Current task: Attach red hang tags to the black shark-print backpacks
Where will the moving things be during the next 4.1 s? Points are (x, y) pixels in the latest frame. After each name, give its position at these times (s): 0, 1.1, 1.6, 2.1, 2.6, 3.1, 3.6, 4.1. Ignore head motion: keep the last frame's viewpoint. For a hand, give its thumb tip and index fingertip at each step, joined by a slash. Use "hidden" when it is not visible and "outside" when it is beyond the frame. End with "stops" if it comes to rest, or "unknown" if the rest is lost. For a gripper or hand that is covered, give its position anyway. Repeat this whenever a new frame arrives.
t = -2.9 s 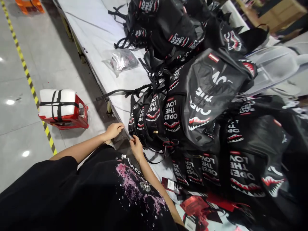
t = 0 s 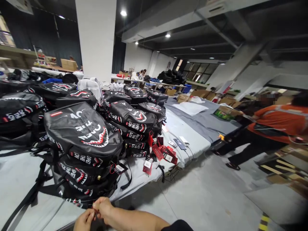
left hand: (95, 212)/(95, 218) (96, 216)/(95, 221) (97, 216)/(97, 218) (93, 219)/(94, 218) (93, 216)/(95, 217) (91, 215)/(91, 220) (94, 212)/(91, 218) (94, 212)/(94, 215)

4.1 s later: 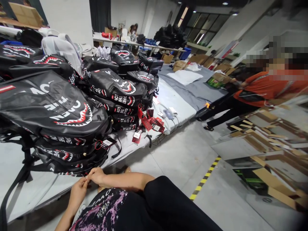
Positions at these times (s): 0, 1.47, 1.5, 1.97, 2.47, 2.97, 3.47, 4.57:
red hang tag: hidden hidden hidden hidden (164, 116) (155, 117) (115, 151) (82, 204)
right hand: (86, 180)/(87, 179) (155, 117)/(153, 117) (155, 117)/(153, 118) (156, 117)/(154, 118) (168, 113)/(166, 113) (158, 122)/(157, 121) (116, 156)/(115, 157) (94, 167)/(96, 167)

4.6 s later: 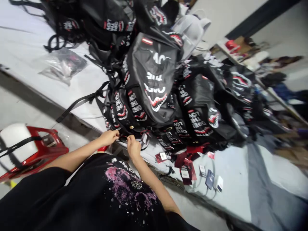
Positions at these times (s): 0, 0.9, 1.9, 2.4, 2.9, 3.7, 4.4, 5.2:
red hang tag: (103, 148) (128, 144) (115, 144) (114, 132) (110, 130) (110, 131) (118, 133) (124, 136)
left hand: (118, 138)/(119, 138) (122, 145)/(122, 132) (118, 135)/(119, 134) (124, 138)/(125, 138) (121, 138)/(122, 139) (120, 140)/(118, 142) (121, 139)/(118, 139) (123, 139)/(121, 138)
right hand: (127, 138)/(127, 139) (130, 133)/(128, 132) (128, 135)/(125, 134) (127, 137)/(125, 137) (126, 138)/(123, 139) (124, 141)/(121, 142) (122, 140)/(122, 138) (125, 138)/(125, 137)

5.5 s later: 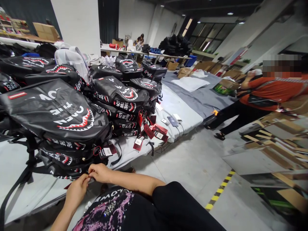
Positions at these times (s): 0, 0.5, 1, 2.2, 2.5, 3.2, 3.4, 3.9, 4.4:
red hang tag: (69, 186) hidden hidden (80, 201) stops
red hang tag: hidden hidden hidden hidden hidden (166, 123) (168, 117) (145, 140) (52, 214)
left hand: (89, 178)/(89, 179) (89, 178)/(90, 179) (90, 178)/(90, 179) (148, 136)/(147, 136) (154, 123)/(152, 124) (156, 118)/(154, 118) (162, 118)/(158, 115) (143, 129)/(142, 129) (36, 191)/(42, 182)
right hand: (89, 175)/(89, 174) (90, 175)/(90, 174) (91, 175)/(90, 173) (157, 125)/(156, 125) (158, 125)/(156, 126) (172, 119)/(171, 121) (172, 117)/(170, 118) (143, 133)/(141, 133) (83, 174)/(78, 164)

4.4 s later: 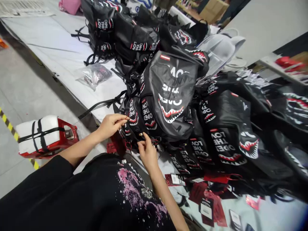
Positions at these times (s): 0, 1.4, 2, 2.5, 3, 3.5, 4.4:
red hang tag: (119, 142) (131, 133) (123, 129) (132, 142) (132, 140) (131, 142) (129, 142)
left hand: (126, 123)/(129, 121) (124, 132)/(132, 127) (128, 120)/(128, 120) (135, 129)/(135, 131) (136, 134)/(135, 134) stops
right hand: (140, 144)/(143, 134) (139, 133)/(139, 138) (138, 133)/(136, 135) (138, 129)/(138, 131) (139, 130)/(138, 131) (138, 131)/(138, 131) (137, 132)/(138, 133)

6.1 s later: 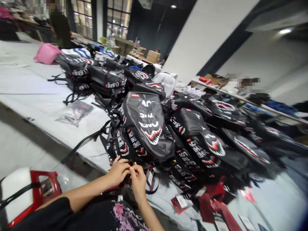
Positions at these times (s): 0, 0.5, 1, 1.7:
red hang tag: (117, 186) (119, 184) (120, 182) (126, 185)
left hand: (128, 171)/(130, 173) (126, 171)/(127, 171) (127, 168)/(126, 168) (130, 169)/(130, 167)

